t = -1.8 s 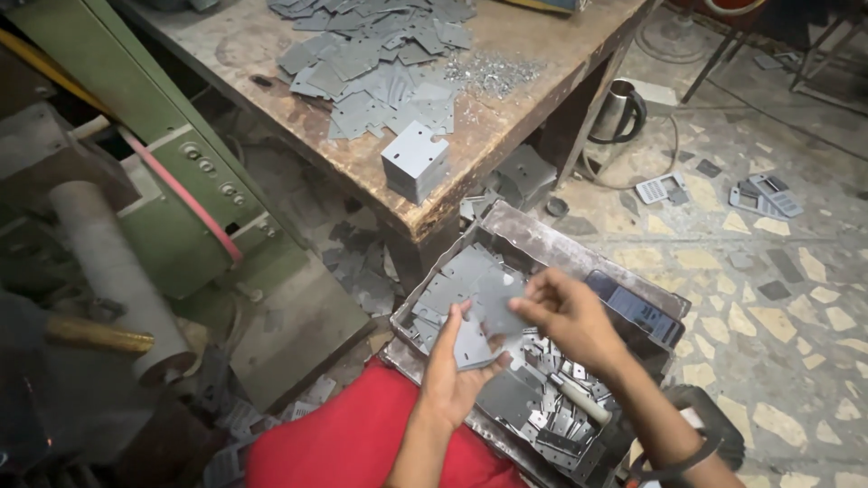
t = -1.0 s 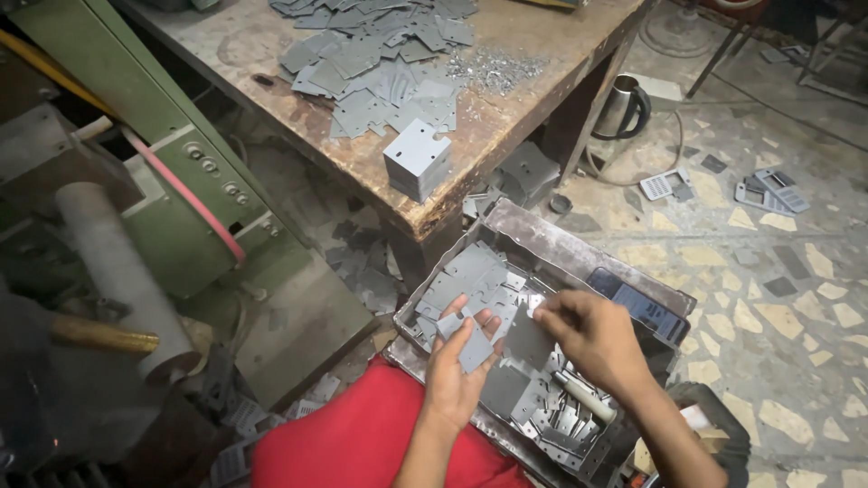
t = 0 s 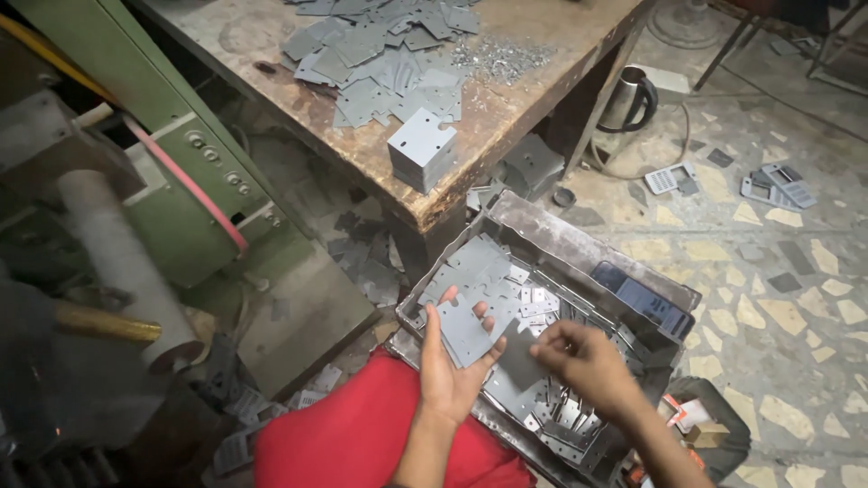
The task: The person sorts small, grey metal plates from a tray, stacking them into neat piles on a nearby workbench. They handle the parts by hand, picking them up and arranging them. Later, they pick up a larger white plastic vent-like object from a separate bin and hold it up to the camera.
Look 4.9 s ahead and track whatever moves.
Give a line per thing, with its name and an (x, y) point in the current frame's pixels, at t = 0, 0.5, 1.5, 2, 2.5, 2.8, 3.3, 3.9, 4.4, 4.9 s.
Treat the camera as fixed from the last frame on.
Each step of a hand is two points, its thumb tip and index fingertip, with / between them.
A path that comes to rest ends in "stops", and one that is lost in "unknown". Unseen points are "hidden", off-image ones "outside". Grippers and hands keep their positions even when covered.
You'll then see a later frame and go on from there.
stack of grey metal plates: (464, 332) (478, 348) (464, 339) (470, 342) (472, 337) (469, 337) (472, 337) (458, 345) (449, 347) (465, 345)
grey metal plate: (521, 358) (481, 342) hidden hidden hidden hidden hidden hidden hidden hidden
grey metal plate: hidden hidden (505, 386) (523, 298) (472, 331) hidden hidden hidden hidden hidden
grey metal plate: hidden hidden hidden hidden (517, 368) (520, 364) (539, 314) (456, 339) hidden hidden
left hand: (423, 310)/(453, 290) (454, 309)/(475, 294) (436, 305)/(459, 294) (436, 307)/(463, 295) (465, 319)/(466, 295) (435, 308)/(457, 291) (438, 308)/(462, 296) (455, 327)/(456, 297) (439, 332)/(447, 301) (455, 326)/(458, 296)
right hand: (535, 353)/(540, 354) (483, 314)/(494, 307) (509, 411)/(521, 353) (537, 318)/(547, 296) (532, 350)/(544, 324) (531, 391)/(541, 367) (567, 318)/(565, 304) (507, 275)/(503, 261) (479, 347)/(455, 294) (547, 323)/(554, 314)

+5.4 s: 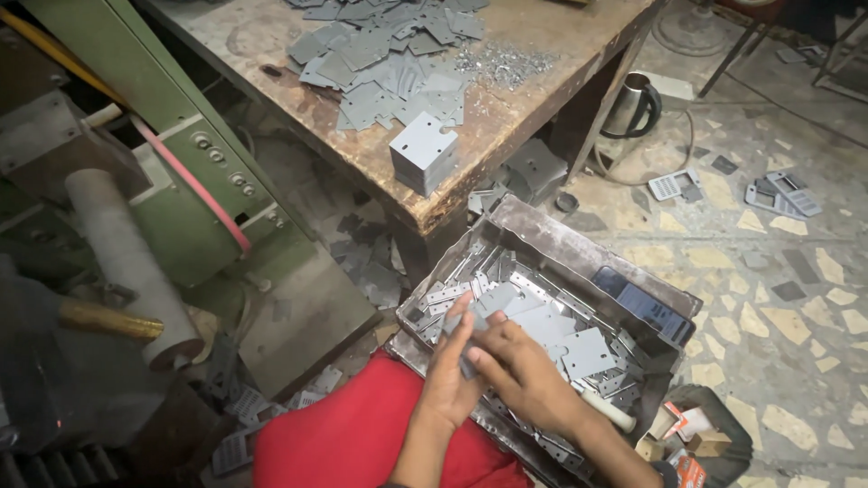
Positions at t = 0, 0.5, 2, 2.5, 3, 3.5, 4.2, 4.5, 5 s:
stack of grey metal plates: (467, 342) (472, 342) (470, 345) (478, 343) (480, 348) (486, 357) (477, 347) stops
grey metal plate: hidden hidden hidden (591, 378) (592, 383) (492, 345) hidden hidden hidden
left hand: (466, 316)/(471, 293) (456, 318)/(462, 296) (464, 320)/(463, 301) (478, 321)/(479, 303) (464, 314)/(475, 308) (471, 336)/(480, 307) (471, 324)/(469, 307) (464, 320)/(468, 305) (473, 323)/(473, 303)
right hand: (475, 358)/(468, 334) (534, 348)/(559, 293) (533, 347)/(570, 315) (504, 350)/(501, 344) (571, 414)/(605, 369) (508, 345)/(511, 355) (562, 370)/(567, 308) (550, 347)/(564, 341) (546, 331)/(557, 310)

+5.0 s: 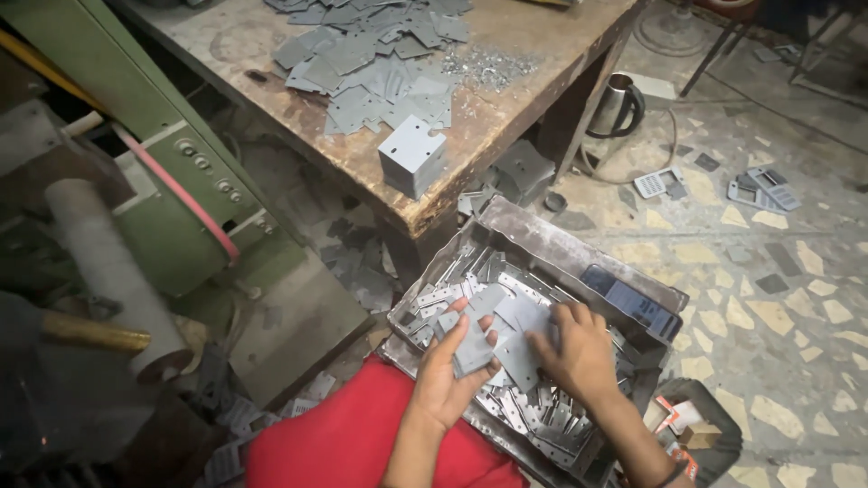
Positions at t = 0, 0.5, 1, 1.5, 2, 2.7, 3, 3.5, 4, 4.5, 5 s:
stack of grey metal plates: (469, 346) (466, 342) (468, 345) (468, 347) (469, 344) (466, 349) (464, 348) (474, 357) (451, 341) (466, 346) (460, 344)
grey metal plate: hidden hidden (534, 316) (534, 326) (471, 335) hidden hidden hidden hidden hidden hidden
grey metal plate: hidden hidden hidden hidden hidden (522, 373) (519, 372) (478, 353) hidden hidden hidden
grey metal plate: hidden hidden hidden hidden hidden hidden hidden hidden (499, 359) (478, 325) (460, 340)
left hand: (462, 324)/(462, 303) (457, 321)/(459, 302) (458, 322)/(460, 302) (459, 322)/(460, 303) (441, 318)/(459, 300) (454, 324)/(454, 301) (449, 325)/(451, 303) (441, 319)/(466, 310) (432, 326)/(434, 299) (440, 321)/(454, 304) (414, 317)/(453, 296)
right hand: (534, 329)/(544, 308) (516, 339)/(541, 312) (519, 328)/(555, 315) (517, 338)/(554, 313) (519, 302)/(529, 287) (553, 378)/(552, 359) (523, 385)/(541, 353) (504, 345)/(499, 343) (483, 379)/(494, 332) (514, 326)/(507, 322) (493, 319)/(510, 282)

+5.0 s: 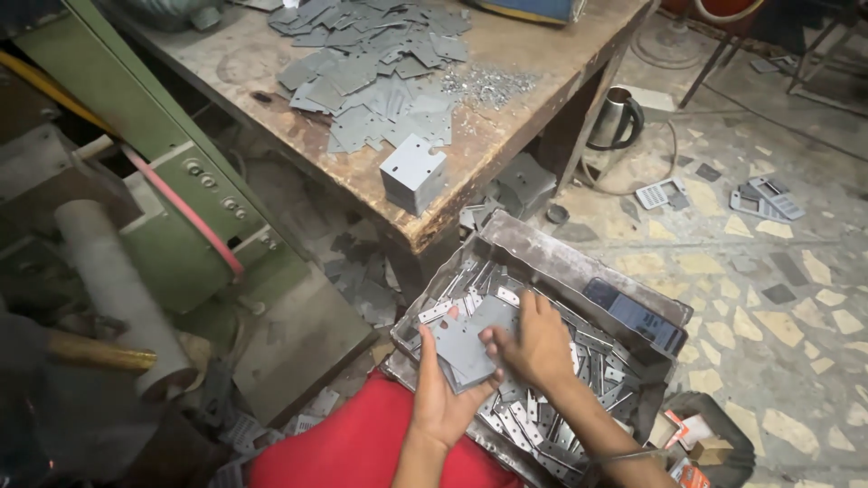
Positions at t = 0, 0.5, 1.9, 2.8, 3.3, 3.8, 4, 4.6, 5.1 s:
stack of grey metal plates: (465, 355) (468, 352) (470, 360) (448, 360) (455, 366) (465, 371) (460, 371) (458, 373) (447, 365)
grey metal plate: hidden hidden hidden (494, 344) (495, 329) (503, 336) (483, 331) (480, 341) (447, 360)
left hand: (420, 328)/(458, 307) (424, 325)/(456, 306) (445, 340)/(466, 326) (416, 343)/(433, 327) (426, 346)/(439, 329) (443, 345)/(453, 328) (432, 340)/(455, 328) (430, 343)/(447, 326) (446, 356)/(439, 325)
right hand: (498, 329)/(514, 293) (537, 311)/(542, 311) (497, 355)/(508, 302) (494, 378)/(494, 320) (513, 335)/(516, 325) (527, 329)/(528, 323) (508, 340)/(510, 334) (500, 369)/(500, 359) (496, 324)/(499, 307)

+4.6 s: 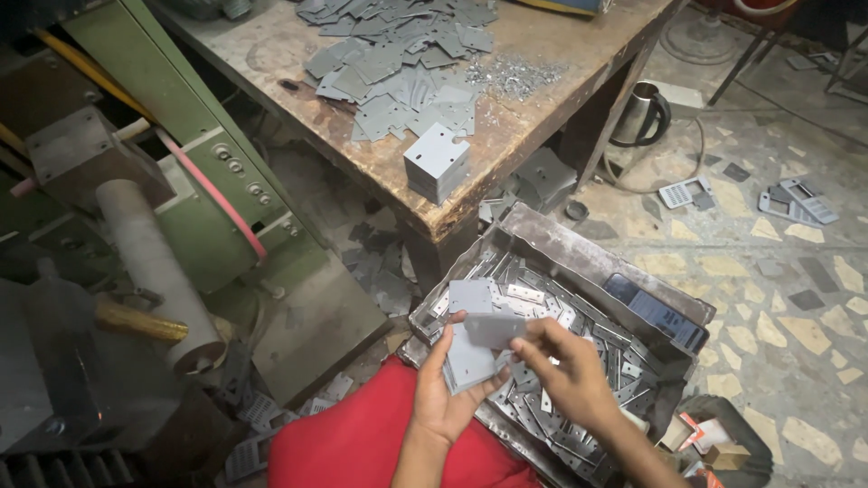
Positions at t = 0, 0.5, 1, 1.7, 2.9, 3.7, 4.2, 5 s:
grey metal plate: (494, 329) (460, 347) hidden hidden hidden hidden hidden hidden
grey metal plate: (469, 296) (469, 296) (464, 299) (527, 338) (465, 345) hidden hidden hidden
left hand: (444, 329)/(461, 314) (459, 342)/(454, 312) (418, 326)/(448, 313) (447, 327)/(460, 312) (415, 320)/(458, 304) (419, 320)/(470, 311) (438, 322)/(462, 322) (469, 343)/(467, 313)
right hand: (513, 357)/(513, 347) (510, 314)/(514, 297) (482, 328)/(478, 280) (547, 321)/(552, 323) (525, 321)/(539, 301) (487, 364)/(489, 292) (493, 355)/(501, 304) (517, 313)/(521, 291)

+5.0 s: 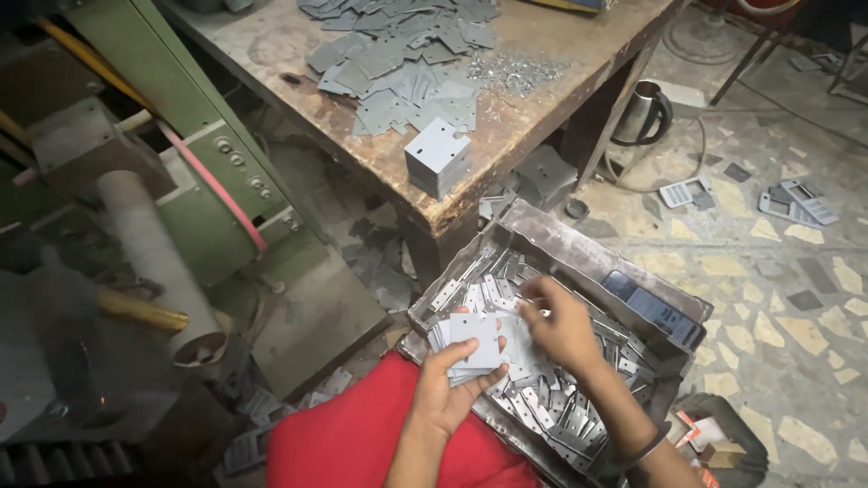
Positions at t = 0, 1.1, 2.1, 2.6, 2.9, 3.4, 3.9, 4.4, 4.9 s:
stack of grey metal plates: (469, 347) (472, 347) (475, 349) (463, 339) (473, 342) (488, 359) (488, 350) (463, 248) (423, 136)
left hand: (470, 339)/(469, 310) (456, 323)/(460, 305) (458, 317)/(483, 310) (440, 315)/(457, 303) (435, 319)/(466, 304) (446, 313)/(506, 315) (465, 313)/(501, 312) (410, 237)/(470, 240) (387, 285)/(408, 282)
right hand: (518, 310)/(522, 288) (521, 340)/(538, 317) (496, 297)/(500, 281) (522, 329)/(533, 314) (514, 316)/(518, 306) (494, 401)/(470, 313) (486, 395)/(473, 300) (455, 294)/(453, 207) (413, 168)/(445, 109)

